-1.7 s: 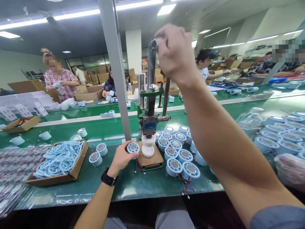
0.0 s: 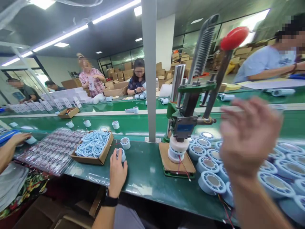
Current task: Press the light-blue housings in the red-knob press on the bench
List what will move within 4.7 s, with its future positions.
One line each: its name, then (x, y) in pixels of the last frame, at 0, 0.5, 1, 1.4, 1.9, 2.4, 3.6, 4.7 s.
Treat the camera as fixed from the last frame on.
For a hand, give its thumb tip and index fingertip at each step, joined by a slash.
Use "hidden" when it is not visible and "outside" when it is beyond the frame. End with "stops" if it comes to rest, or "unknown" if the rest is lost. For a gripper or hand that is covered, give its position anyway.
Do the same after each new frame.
light-blue round housing: (176, 155) (180, 153) outside outside stops
light-blue round housing: (121, 155) (153, 159) (153, 159) (153, 159) (150, 162) (161, 180) (157, 172) (174, 153)
light-blue slotted ring: hidden hidden hidden (135, 172) (134, 173) (134, 167) (159, 170) hidden
left hand: (123, 159)/(122, 149) (103, 146)/(107, 144) unknown
right hand: (210, 119)/(233, 95) (176, 154)/(191, 145) outside outside (145, 164)/(144, 163) (161, 184)/(161, 170) (185, 166)/(177, 143) unknown

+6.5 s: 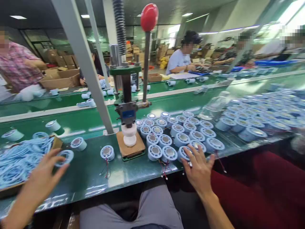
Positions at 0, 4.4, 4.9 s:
light-blue round housing: (186, 154) (203, 147) (203, 147)
light-blue round housing: (107, 153) (131, 137) (153, 156)
left hand: (67, 161)/(67, 162) (21, 159)/(27, 161) unknown
right hand: (183, 157)/(183, 148) (130, 137)/(141, 118) (152, 158)/(158, 144)

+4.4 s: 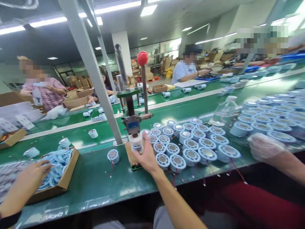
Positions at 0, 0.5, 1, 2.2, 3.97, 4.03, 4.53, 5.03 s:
press lever with red knob: (142, 59) (142, 59) (142, 59) hidden (138, 62) (138, 64) (139, 63) (140, 61)
light-blue round housing: (113, 156) (113, 156) (113, 156) (128, 176) (136, 149) stops
light-blue round housing: (137, 146) (159, 163) (179, 131) hidden hidden hidden hidden hidden
light-blue round housing: (93, 134) (93, 134) (93, 134) (93, 134) (93, 134) (93, 134) (93, 134) (99, 143)
right hand: (136, 146)/(145, 128) (157, 166)/(161, 152) (177, 138)/(171, 128) (124, 183)/(117, 174) (135, 50)/(127, 53) (135, 54)/(126, 56) unknown

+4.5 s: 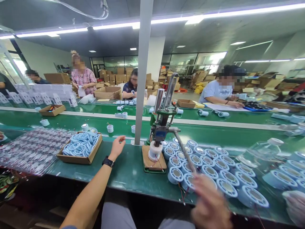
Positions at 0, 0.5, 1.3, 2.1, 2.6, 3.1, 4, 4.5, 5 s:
light-blue round housing: (154, 154) (154, 154) (154, 154) (182, 179) (275, 189) (249, 195) stops
light-blue round housing: (133, 129) (131, 137) (129, 147) (129, 151) (129, 151) (129, 151) (152, 180) (145, 180) (142, 179)
light-blue slotted ring: hidden hidden hidden hidden hidden (92, 132) (128, 171) (131, 167) (142, 173)
left hand: (126, 140)/(128, 136) (136, 128)/(135, 125) (128, 156)/(130, 146) unknown

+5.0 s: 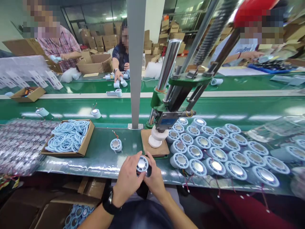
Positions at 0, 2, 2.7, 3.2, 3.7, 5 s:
press lever with red knob: (255, 10) hidden (248, 11) stops
light-blue round housing: (142, 165) (154, 138) (157, 136) (129, 144) (134, 131) (134, 131)
light-blue round housing: (116, 145) (116, 145) (116, 145) (116, 145) (113, 151) (138, 165)
light-blue round housing: (96, 113) (106, 113) (111, 120) (108, 128) (105, 136) (105, 136)
left hand: (140, 170)/(143, 152) (111, 111)/(107, 106) (115, 123)/(110, 119) (106, 137)/(112, 131) (75, 128)/(81, 125) (136, 169)/(136, 150)

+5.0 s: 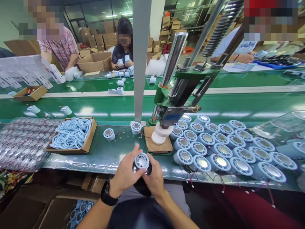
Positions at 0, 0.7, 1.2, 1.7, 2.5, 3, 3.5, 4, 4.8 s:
press lever with red knob: (262, 8) (262, 8) (254, 0) outside outside stops
light-blue round housing: (142, 162) (139, 152) (159, 135) (159, 137) (130, 135) stops
light-blue round housing: (109, 134) (109, 134) (109, 134) (109, 134) (107, 135) (144, 163) (149, 165) (147, 164) (145, 162)
light-blue slotted ring: (142, 160) (140, 150) hidden hidden hidden hidden hidden hidden hidden
light-blue slotted ring: hidden hidden hidden hidden hidden (124, 157) (128, 158) (134, 155) (146, 162)
left hand: (140, 166)/(140, 147) (144, 157)/(142, 144) (166, 142)/(164, 128) (165, 140)/(155, 121) (92, 133)/(97, 128) (120, 153)/(123, 150) (130, 163)/(127, 147) (135, 160)/(131, 145) (146, 169)/(144, 154)
right hand: (142, 166)/(146, 155) (160, 159)/(158, 141) outside outside/(293, 21) (112, 141)/(103, 135) (142, 171)/(137, 161) (148, 171)/(145, 160) (147, 168)/(147, 155) (145, 166)/(148, 152)

